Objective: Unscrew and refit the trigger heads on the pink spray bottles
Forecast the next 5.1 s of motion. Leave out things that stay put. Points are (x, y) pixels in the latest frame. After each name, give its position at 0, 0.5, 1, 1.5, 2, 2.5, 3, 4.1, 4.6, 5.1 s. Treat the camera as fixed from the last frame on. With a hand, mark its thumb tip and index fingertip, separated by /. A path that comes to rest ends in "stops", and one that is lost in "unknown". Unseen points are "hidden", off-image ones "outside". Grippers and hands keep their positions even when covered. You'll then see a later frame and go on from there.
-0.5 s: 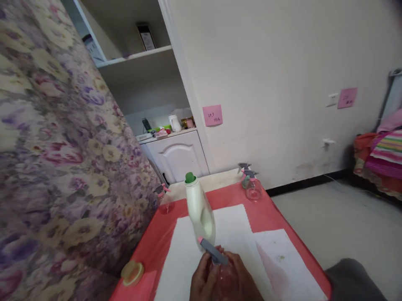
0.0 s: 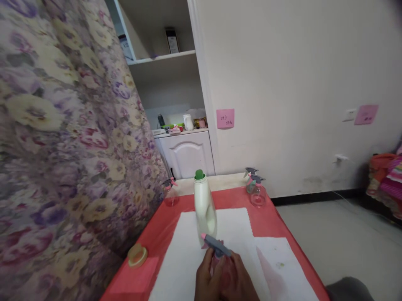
translucent pink spray bottle: (226, 278) (219, 283) (215, 286) (213, 288) (215, 286) (214, 286) (214, 285) (218, 280) stops
grey and pink trigger head: (217, 247) (215, 248) (214, 250) (213, 250) (214, 250) (214, 249) (213, 249) (185, 238) (175, 238) (135, 253)
left hand: (222, 257)/(220, 244) (201, 264)/(204, 247) (203, 246)/(207, 241) (201, 247)/(205, 243) (202, 248)/(206, 243) (203, 247)/(206, 242) (203, 245)/(206, 239) (169, 239)/(171, 231) (154, 245)/(155, 233) (127, 264)/(124, 255)
right hand: (216, 281)/(223, 253) (218, 268)/(220, 252) (218, 260)/(216, 245) (213, 262)/(213, 246) (214, 262)/(217, 245) (215, 262)/(214, 247) (215, 263)/(215, 246) (222, 277)/(225, 248) (219, 279)/(219, 253) (224, 281)/(228, 254)

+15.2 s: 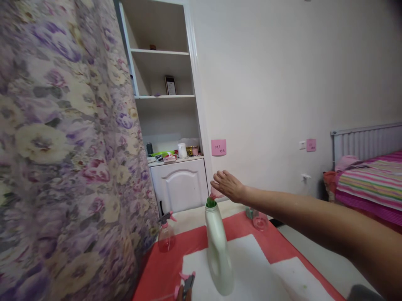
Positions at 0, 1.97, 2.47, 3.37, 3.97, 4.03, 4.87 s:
translucent pink spray bottle: (217, 191) (253, 254) (253, 273) outside outside outside outside
grey and pink trigger head: hidden (189, 286) (191, 285) (196, 249) (239, 259) (240, 260) (249, 264)
right hand: (223, 189)/(215, 184) (255, 266)/(251, 237) unknown

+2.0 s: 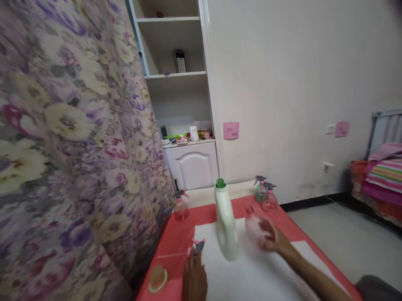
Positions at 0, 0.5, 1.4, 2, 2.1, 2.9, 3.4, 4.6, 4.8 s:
translucent pink spray bottle: (256, 231) (256, 246) (255, 277) (253, 276) (253, 277) (256, 276) (257, 275) (256, 276) (260, 278)
grey and pink trigger head: (198, 247) (199, 247) (201, 222) (241, 234) (243, 235) (252, 238) (248, 241) stops
left hand: (198, 267)/(200, 248) (195, 260)/(194, 246) (208, 230)/(197, 219) (246, 239)/(240, 229) (246, 238)/(242, 231) (255, 240)/(254, 241) (255, 257)/(247, 243) (255, 256)/(249, 247) (255, 257)/(251, 247)

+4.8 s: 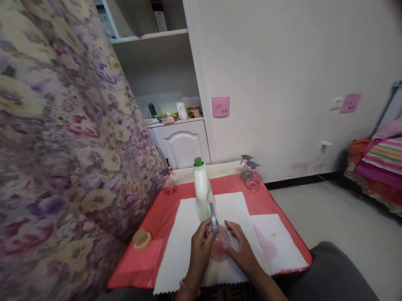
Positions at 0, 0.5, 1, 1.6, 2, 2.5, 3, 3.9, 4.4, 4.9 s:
translucent pink spray bottle: (219, 245) (217, 250) (216, 253) (216, 254) (212, 251) stops
left hand: (216, 229)/(215, 220) (214, 237)/(214, 222) (214, 241)/(212, 226) (214, 240)/(212, 223) (201, 224)/(208, 217) (212, 219)/(215, 223) stops
right hand: (225, 245)/(225, 222) (215, 231)/(209, 225) (214, 232)/(214, 230) (214, 232)/(212, 226) (213, 231)/(210, 230) (213, 231)/(211, 229) (214, 231)/(212, 225) (215, 231)/(215, 226) (213, 230)/(213, 223) (213, 228)/(212, 224)

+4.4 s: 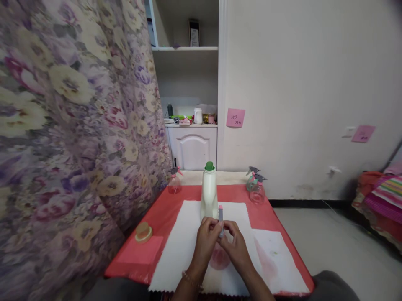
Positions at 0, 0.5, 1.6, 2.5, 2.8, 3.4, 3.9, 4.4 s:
right hand: (219, 233)/(219, 226) (219, 231)/(218, 227) (220, 230)/(218, 228) (220, 232)/(219, 224) (219, 234)/(221, 225) (220, 231)/(220, 228) (220, 231)/(217, 225) (217, 251)/(223, 225)

